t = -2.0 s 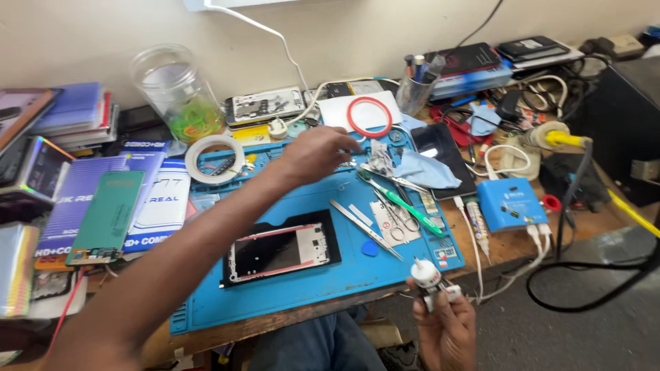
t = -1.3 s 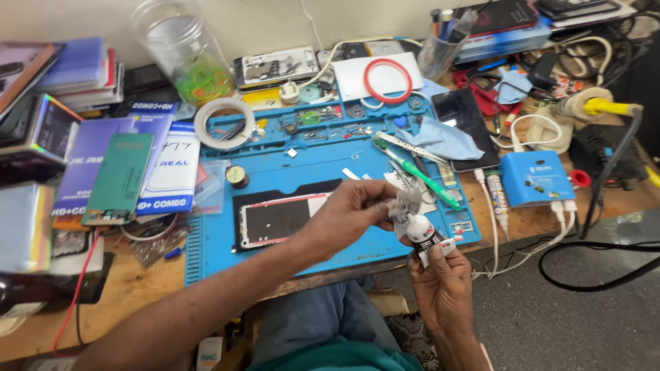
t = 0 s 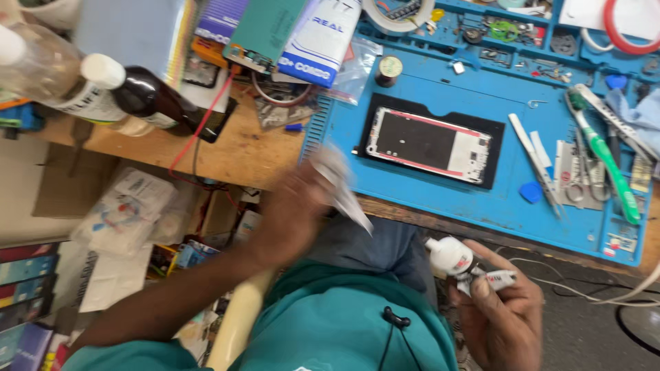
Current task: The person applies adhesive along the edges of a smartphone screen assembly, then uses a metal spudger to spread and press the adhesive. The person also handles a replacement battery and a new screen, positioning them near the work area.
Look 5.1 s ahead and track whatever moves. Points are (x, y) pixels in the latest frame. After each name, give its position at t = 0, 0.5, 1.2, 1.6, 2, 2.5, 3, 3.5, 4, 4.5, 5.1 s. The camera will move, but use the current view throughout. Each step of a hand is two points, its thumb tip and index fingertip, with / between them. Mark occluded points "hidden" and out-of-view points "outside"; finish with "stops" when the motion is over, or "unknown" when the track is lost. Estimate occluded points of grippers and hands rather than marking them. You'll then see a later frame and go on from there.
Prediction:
white and black glue tube: (462, 266) (452, 246) (426, 277) (411, 304) (435, 304) (438, 272) (435, 279) (428, 285) (440, 280) (438, 276) (448, 253)
crumpled grey wiping cloth: (338, 185) (421, 219) (395, 268) (378, 284) (344, 250) (397, 262) (399, 270) (400, 272) (383, 246) (406, 260) (326, 186)
left hand: (337, 192)/(350, 192) (414, 217)/(424, 205) (379, 262)/(384, 256) (374, 271)/(363, 275) (339, 242)/(338, 239) (395, 258)/(404, 254) (386, 264)/(394, 253) (390, 265)/(390, 256) (368, 234)/(374, 229) (401, 253)/(407, 247) (324, 200)/(322, 182)
right hand: (481, 277)/(469, 241) (464, 257)/(453, 228) (428, 295)/(427, 258) (434, 322)/(397, 309) (431, 319)/(428, 301) (445, 289)/(444, 260) (438, 295)/(441, 265) (439, 298)/(428, 276) (462, 287)/(440, 275) (448, 287)/(436, 271) (424, 254)/(413, 230)

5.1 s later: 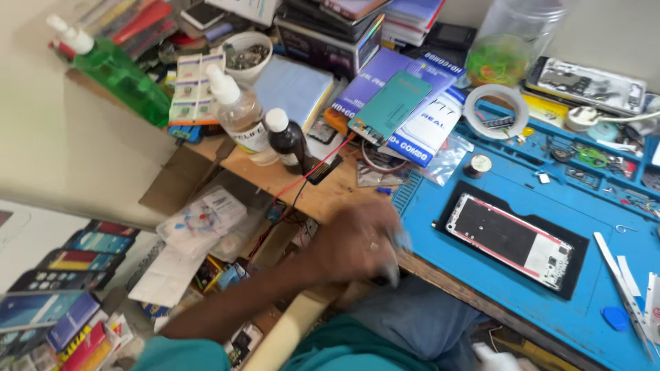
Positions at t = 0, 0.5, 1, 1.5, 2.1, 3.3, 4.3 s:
white and black glue tube: (497, 362) (610, 318) (560, 247) (519, 225) stops
crumpled grey wiping cloth: (397, 247) (369, 209) (346, 179) stops
left hand: (389, 259)/(391, 243) (378, 177)/(392, 156) (445, 251)/(474, 165) (445, 260)/(472, 163) stops
right hand: (468, 354)/(461, 323) (600, 333)/(621, 310) (560, 259)/(564, 236) (519, 234)/(521, 215) (513, 239)/(516, 217) (512, 235)/(516, 215) (516, 234)/(521, 215)

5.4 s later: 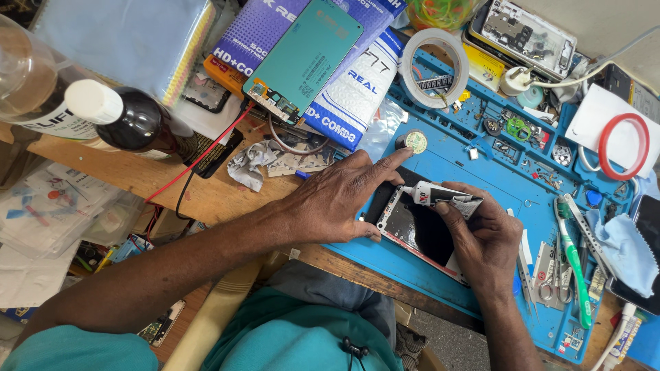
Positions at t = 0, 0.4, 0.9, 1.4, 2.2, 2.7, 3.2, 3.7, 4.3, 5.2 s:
white and black glue tube: (441, 197) (441, 196) (440, 194) (439, 202) (439, 202) (441, 202) (441, 202) (444, 202) (451, 203) (493, 228)
phone frame with red tape edges: (425, 231) (425, 231) (425, 231) (425, 231) (425, 231) (425, 231) (425, 231) (425, 231) (430, 231) (458, 231)
left hand: (375, 241)/(408, 143) (376, 242)/(407, 144) (375, 242)/(406, 142) (377, 243)/(407, 141) (378, 235)/(406, 142) (376, 238)/(412, 138) (377, 238)/(411, 140) (381, 235)/(412, 144) (383, 236)/(413, 150) (426, 240)/(456, 160)
right hand: (440, 207)/(446, 187) (441, 205)/(446, 185) (439, 204)/(446, 184) (438, 211)/(450, 190) (438, 210)/(451, 193) (437, 209)/(450, 191) (438, 207)/(449, 191) (441, 207)/(453, 192) (447, 208)/(459, 195) (502, 239)/(497, 218)

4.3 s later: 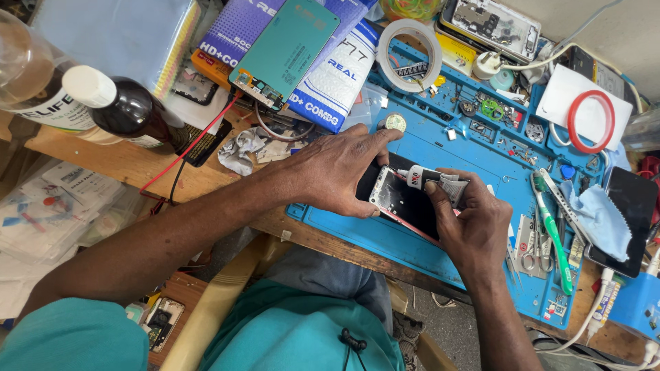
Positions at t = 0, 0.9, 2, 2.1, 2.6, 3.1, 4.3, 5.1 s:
white and black glue tube: (433, 181) (473, 201) (449, 176) (449, 176) (450, 176) (449, 177) (450, 183) (452, 191)
phone frame with red tape edges: (415, 207) (432, 201) (414, 194) stops
left hand: (371, 215)/(395, 132) (409, 211)/(434, 138) (382, 120)/(419, 147) (385, 121)/(422, 146) (396, 123)/(425, 149) (397, 124)/(425, 151) (394, 126)/(420, 149) (394, 128)/(418, 150)
right hand: (430, 186)/(440, 173) (482, 211)/(477, 192) (437, 180)/(461, 162) (437, 181)/(461, 163) (438, 183)/(462, 163) (438, 183)/(460, 164) (440, 188)/(461, 172) (443, 196)/(462, 179)

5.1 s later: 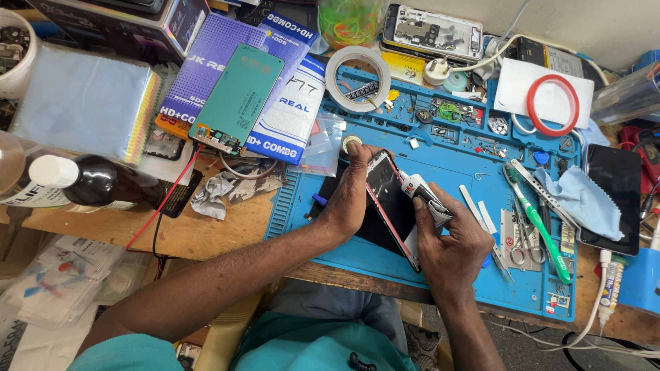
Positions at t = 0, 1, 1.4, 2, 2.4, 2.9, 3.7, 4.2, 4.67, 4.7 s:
white and black glue tube: (425, 198) (428, 203) (429, 206) (434, 215) (435, 219) (438, 224) (441, 229) (443, 233) (446, 237) (446, 238)
right hand: (418, 203)/(432, 185) (420, 209)/(434, 191) (423, 212)/(436, 194) (425, 221)/(440, 203) (428, 225)/(443, 207) (431, 230)/(445, 214) (432, 233)/(446, 219) (435, 238)/(449, 224) (439, 241)/(452, 228) (439, 242)/(452, 228)

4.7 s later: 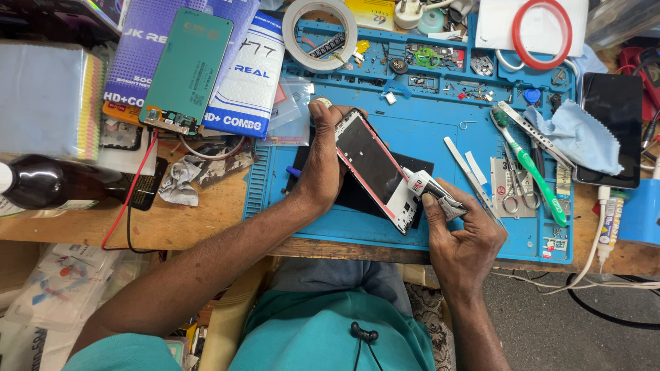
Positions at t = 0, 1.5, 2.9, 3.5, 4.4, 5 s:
white and black glue tube: (434, 194) (446, 206) (451, 215) (454, 221) (444, 232) (444, 238)
phone frame with red tape edges: (376, 170) (376, 170) (374, 172) (373, 172) (395, 199) (394, 208)
left hand: (312, 111)/(363, 122) (308, 110)/(363, 123) (302, 106)/(359, 120) (300, 108)/(357, 122) (358, 228)/(378, 149) (362, 250)/(375, 158)
right hand: (427, 199)/(439, 183) (441, 209)/(449, 197) (446, 220)/(453, 206) (447, 225)/(455, 213) (439, 233)/(450, 222) (437, 240)/(445, 227)

